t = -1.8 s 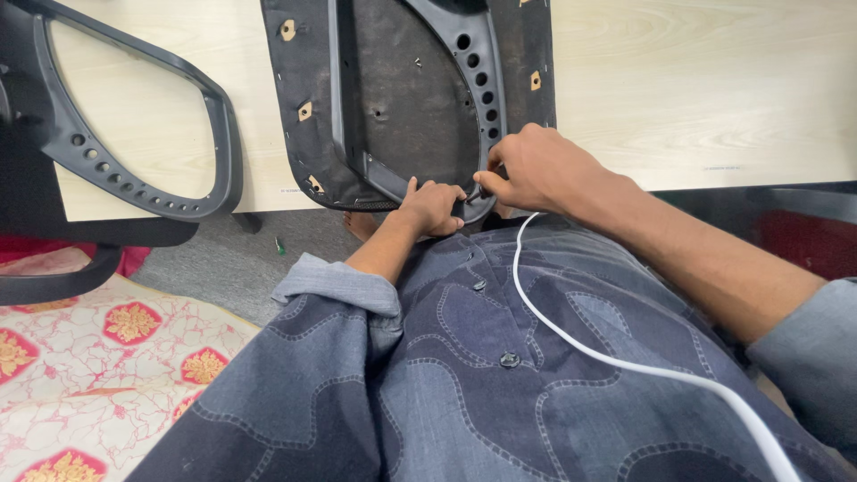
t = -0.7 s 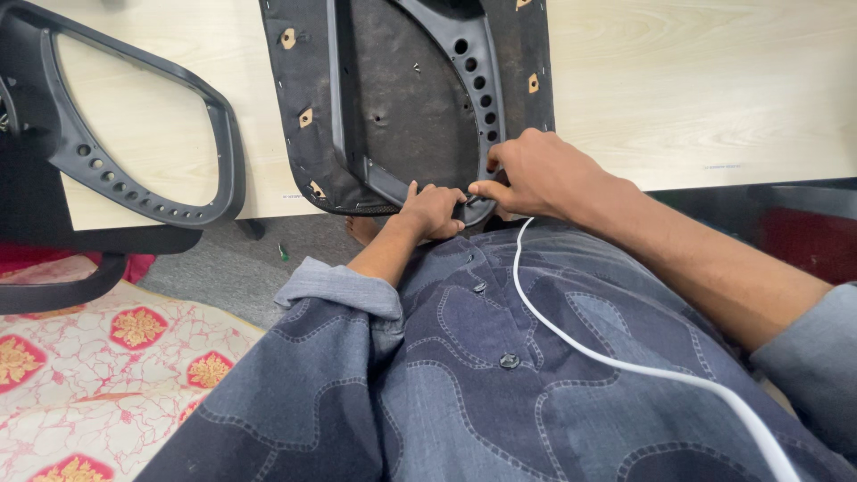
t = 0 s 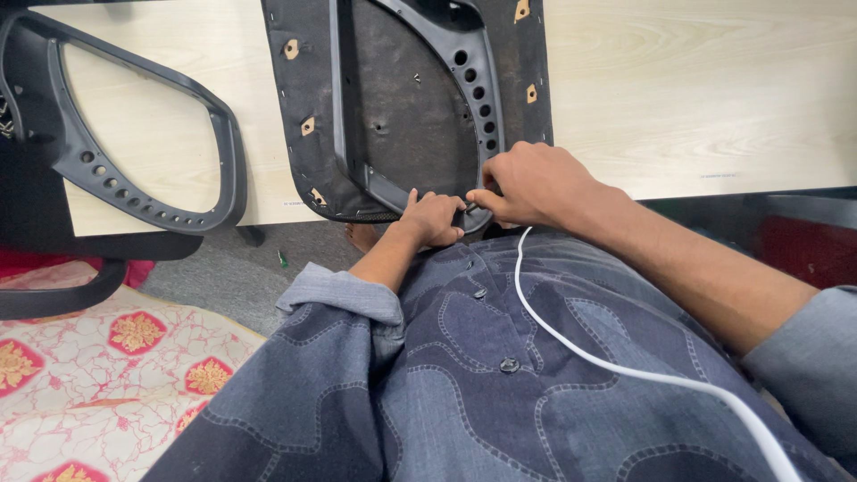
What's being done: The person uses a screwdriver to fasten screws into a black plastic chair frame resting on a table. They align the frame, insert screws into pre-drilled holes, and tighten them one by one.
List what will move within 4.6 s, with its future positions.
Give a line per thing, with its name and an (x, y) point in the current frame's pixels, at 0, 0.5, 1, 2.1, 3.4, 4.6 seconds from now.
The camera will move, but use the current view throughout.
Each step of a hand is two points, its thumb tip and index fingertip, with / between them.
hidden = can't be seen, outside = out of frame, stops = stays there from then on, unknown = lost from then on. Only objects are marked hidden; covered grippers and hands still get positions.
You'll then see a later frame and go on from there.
left hand: (460, 235)/(463, 207) (460, 236)/(462, 207) (460, 235)/(463, 207) (460, 236)/(463, 207) (458, 223)/(464, 209) (457, 214)/(468, 208)
right hand: (476, 200)/(499, 187) (510, 221)/(495, 194) (473, 202)/(496, 189) (493, 207)/(487, 185) (489, 200)/(491, 187) (469, 189)/(500, 199)

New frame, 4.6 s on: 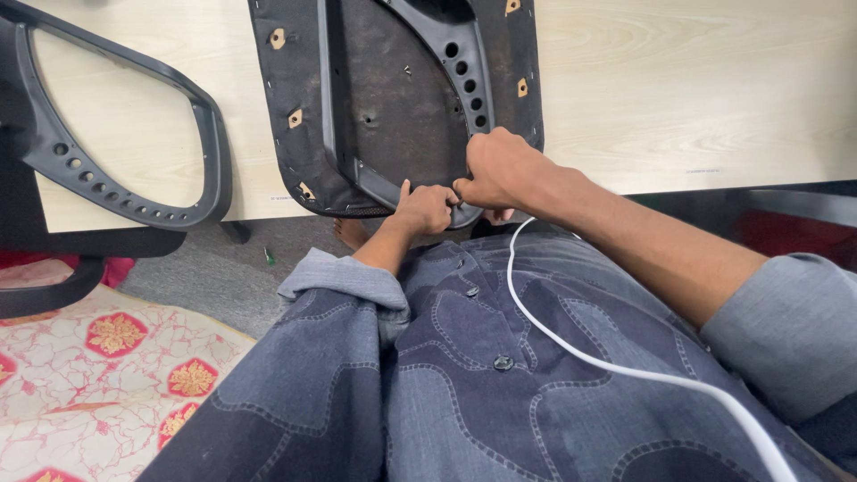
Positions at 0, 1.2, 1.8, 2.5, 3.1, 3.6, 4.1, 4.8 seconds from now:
right hand: (462, 184)/(492, 194) (461, 189)/(497, 202) (469, 198)/(489, 207) (483, 204)/(481, 194) (457, 198)/(488, 186) (470, 196)/(493, 207) (478, 205)/(474, 188) (474, 207)/(480, 191)

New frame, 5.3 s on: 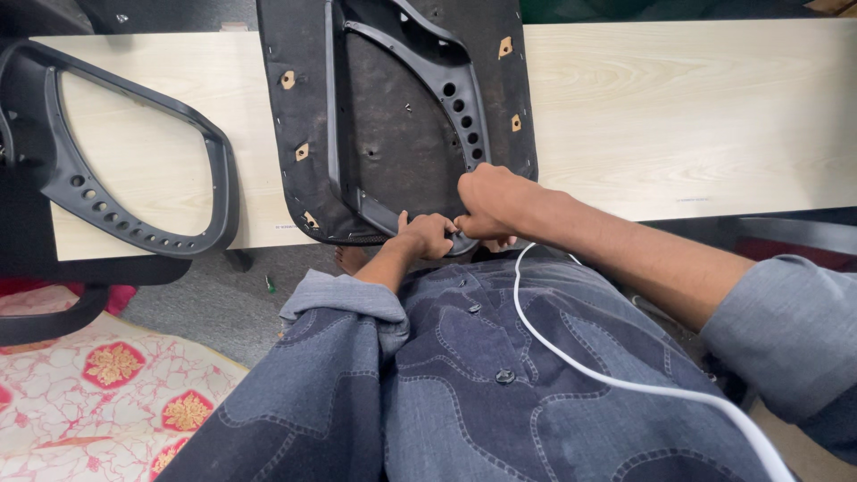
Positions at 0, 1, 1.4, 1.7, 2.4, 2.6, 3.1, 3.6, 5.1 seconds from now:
right hand: (461, 224)/(492, 225) (462, 226)/(493, 220) (489, 228)/(478, 220) (478, 227)/(487, 224) (477, 230)/(490, 237) (472, 229)/(492, 231) (467, 226)/(481, 220) (471, 231)/(470, 217) (466, 220)/(491, 232)

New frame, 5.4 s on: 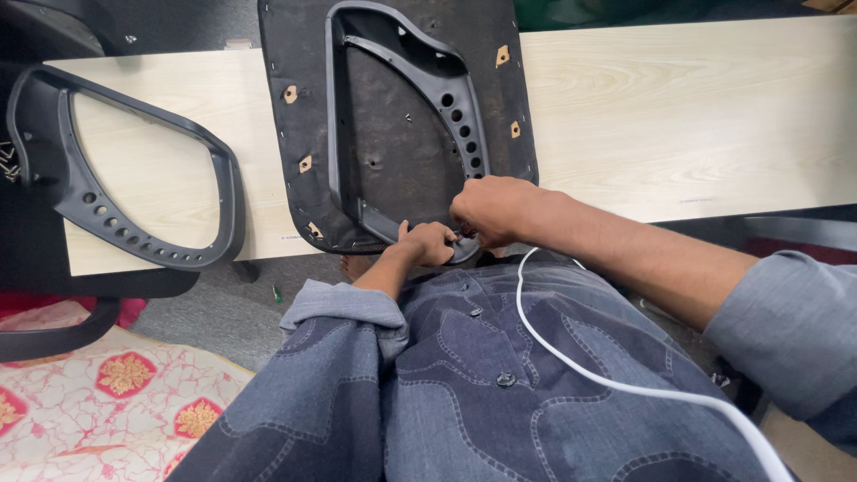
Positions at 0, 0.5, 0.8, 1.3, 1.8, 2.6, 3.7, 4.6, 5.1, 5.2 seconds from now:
screwdriver with dark red handle: (465, 229) (461, 230) (463, 230) (461, 230) (460, 231) (458, 229) (457, 231) (456, 221) (451, 218) (454, 214)
left hand: (446, 251)/(457, 239) (444, 252)/(457, 242) (444, 252)/(457, 240) (444, 251)/(456, 240) (445, 252)/(456, 241) (449, 252)/(454, 240) (450, 250)/(452, 247) (459, 249)/(453, 232) (468, 244)/(458, 217) (467, 244)/(460, 211)
right hand: (482, 237)/(468, 231) (459, 233)/(492, 236) (489, 243)/(485, 228) (460, 235)/(491, 236) (482, 235)/(475, 228) (476, 230)/(471, 227) (472, 238)/(480, 227) (458, 229)/(478, 215) (462, 239)/(468, 222) (472, 236)/(458, 222)

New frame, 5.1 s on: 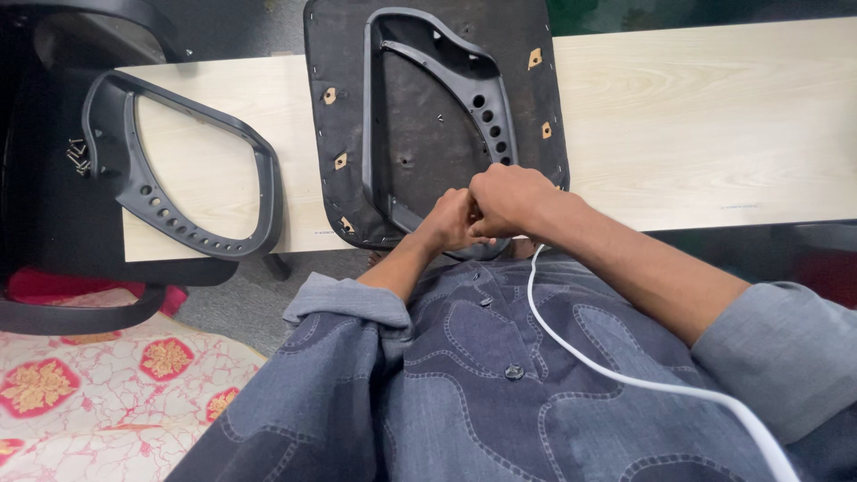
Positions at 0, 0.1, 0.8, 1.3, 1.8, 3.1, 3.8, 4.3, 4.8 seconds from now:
screwdriver with dark red handle: (475, 213) (478, 210) (483, 199) (479, 198) (482, 190) (476, 189) (471, 221) stops
left hand: (493, 241)/(483, 213) (492, 240)/(486, 208) (499, 226)/(488, 214) (486, 229)/(482, 208) (487, 229)/(483, 203) (493, 217)/(484, 183) (473, 193)/(455, 217) (471, 211)/(462, 219) (455, 234)/(466, 212)
right hand: (485, 233)/(491, 217) (494, 231)/(481, 217) (484, 198)/(518, 205) (489, 210)/(484, 194) (475, 205)/(502, 193) (476, 206)/(495, 181) (506, 195)/(517, 189) (499, 202)/(512, 189) (496, 207)/(513, 188)

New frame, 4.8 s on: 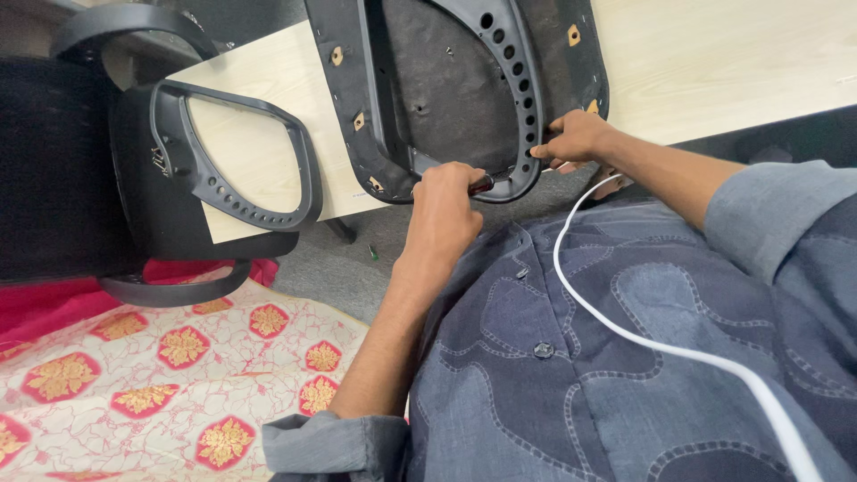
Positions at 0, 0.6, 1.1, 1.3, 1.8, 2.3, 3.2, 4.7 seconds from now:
screwdriver with dark red handle: (478, 183) (488, 155) (480, 184) (479, 183) (475, 193) (475, 198) (483, 204) (486, 204)
left hand: (468, 200)/(478, 175) (504, 150)/(479, 131) (467, 170)/(469, 203) (477, 184)/(469, 185) (483, 184)/(467, 195) (475, 204)/(460, 193) (463, 186)/(479, 201) (499, 206)/(480, 208)
right hand: (535, 155)/(558, 127) (532, 151)/(555, 132) (535, 159)/(554, 136) (538, 161)/(563, 133) (537, 164)/(559, 152) (537, 163)/(560, 151) (533, 205)/(516, 175) (528, 204)/(519, 177)

